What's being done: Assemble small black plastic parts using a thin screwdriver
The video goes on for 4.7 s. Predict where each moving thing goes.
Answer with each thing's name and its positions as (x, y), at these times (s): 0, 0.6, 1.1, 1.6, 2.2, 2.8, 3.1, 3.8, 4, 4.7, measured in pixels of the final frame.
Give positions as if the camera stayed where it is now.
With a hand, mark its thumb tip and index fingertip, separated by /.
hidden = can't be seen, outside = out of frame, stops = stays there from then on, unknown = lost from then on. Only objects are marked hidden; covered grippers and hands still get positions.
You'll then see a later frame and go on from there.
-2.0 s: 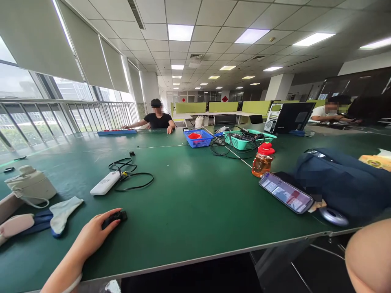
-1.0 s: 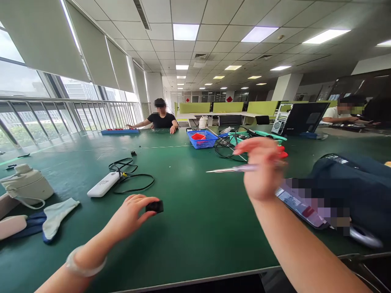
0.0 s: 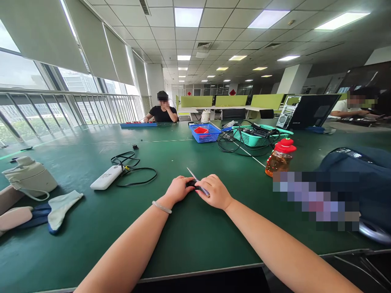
thin screwdriver: (199, 183) (196, 179) (200, 185) (201, 197) (201, 199) (197, 201) (198, 197) (200, 191) (203, 188) (211, 179)
right hand: (197, 190)/(195, 186) (196, 191)/(191, 180) (197, 189)/(196, 184) (193, 201)/(197, 198) (193, 198)/(198, 199) (192, 202)/(197, 203) (193, 197)/(197, 199) (196, 189)/(198, 193) (197, 187)/(200, 190) (208, 174)/(209, 180)

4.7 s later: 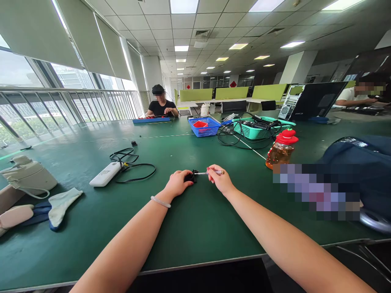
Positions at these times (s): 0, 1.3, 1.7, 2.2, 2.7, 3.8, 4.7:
thin screwdriver: (210, 173) (205, 181) (202, 190) (210, 175) (208, 179) (210, 172) (213, 170)
right hand: (206, 168)/(208, 174) (200, 181)/(203, 186) (196, 189)/(198, 193) (205, 171)/(208, 177) (201, 176)/(205, 181) (207, 175)/(205, 173) (212, 168)/(210, 170)

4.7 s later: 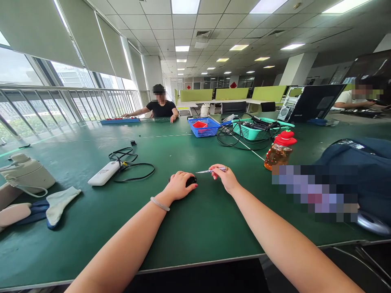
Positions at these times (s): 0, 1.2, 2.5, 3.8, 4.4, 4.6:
black plastic housing: (191, 181) (123, 203) (111, 207) (108, 208) (114, 210) (113, 210)
left hand: (196, 185)/(195, 178) (127, 204)/(132, 198) (102, 203)/(104, 194) (112, 203)/(112, 202) (101, 207)/(104, 202) (98, 204)/(100, 199)
right hand: (211, 168)/(209, 171) (207, 172)/(205, 175) stops

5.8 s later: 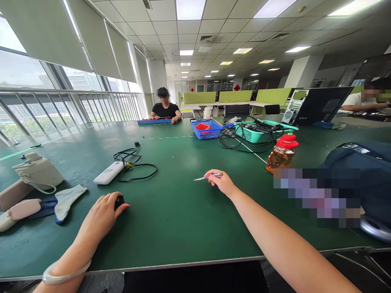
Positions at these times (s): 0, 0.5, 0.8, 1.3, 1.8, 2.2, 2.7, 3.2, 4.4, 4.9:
thin screwdriver: (208, 177) (208, 177) (209, 177) (209, 176) (209, 177) (209, 177) (209, 177) (209, 177) (207, 177) (198, 198)
black plastic housing: (118, 205) (121, 205) (120, 207) (118, 207) (120, 206) (119, 206) (118, 206) (120, 207) (190, 182) (191, 183)
left hand: (128, 203)/(122, 199) (129, 205)/(126, 197) (128, 205)/(126, 198) (128, 204)/(122, 201) (127, 205)/(123, 198) (126, 204)/(123, 195) (124, 204)/(123, 198) (127, 205)/(126, 202) (194, 186)/(195, 174) (189, 184)/(195, 175)
right hand: (207, 176)/(205, 178) (207, 176)/(205, 178) (207, 176)/(205, 178) (207, 175)/(205, 178) (207, 175)/(205, 178) (207, 175)/(205, 178) (207, 175)/(205, 178) (207, 175)/(205, 178) (202, 177)/(204, 182) (190, 198)/(195, 197)

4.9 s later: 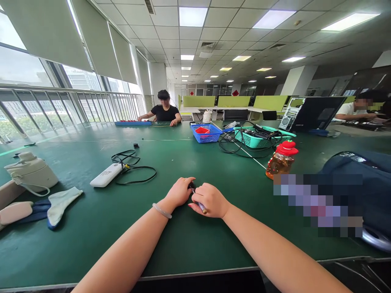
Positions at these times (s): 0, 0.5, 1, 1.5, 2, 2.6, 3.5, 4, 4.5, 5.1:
thin screwdriver: (199, 203) (198, 206) (197, 207) (197, 207) (197, 210) (196, 208) (195, 206) (197, 203) (198, 197) (202, 190)
right hand: (190, 203)/(196, 202) (188, 206)/(195, 204) (189, 204)/(194, 204) (189, 202)/(194, 204) (188, 206)/(194, 207) (188, 203)/(193, 205) (188, 201)/(193, 204) (189, 198)/(195, 201) (191, 194)/(196, 197) (196, 186)/(200, 192)

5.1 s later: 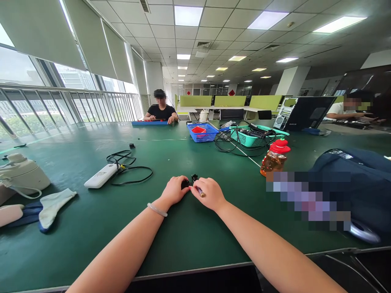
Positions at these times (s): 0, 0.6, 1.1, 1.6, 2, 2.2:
thin screwdriver: (198, 190) (202, 184) (204, 182) (204, 184) stops
right hand: (192, 185)/(196, 191) (195, 179)/(199, 187) (200, 174)/(202, 184) (197, 177)/(201, 187) stops

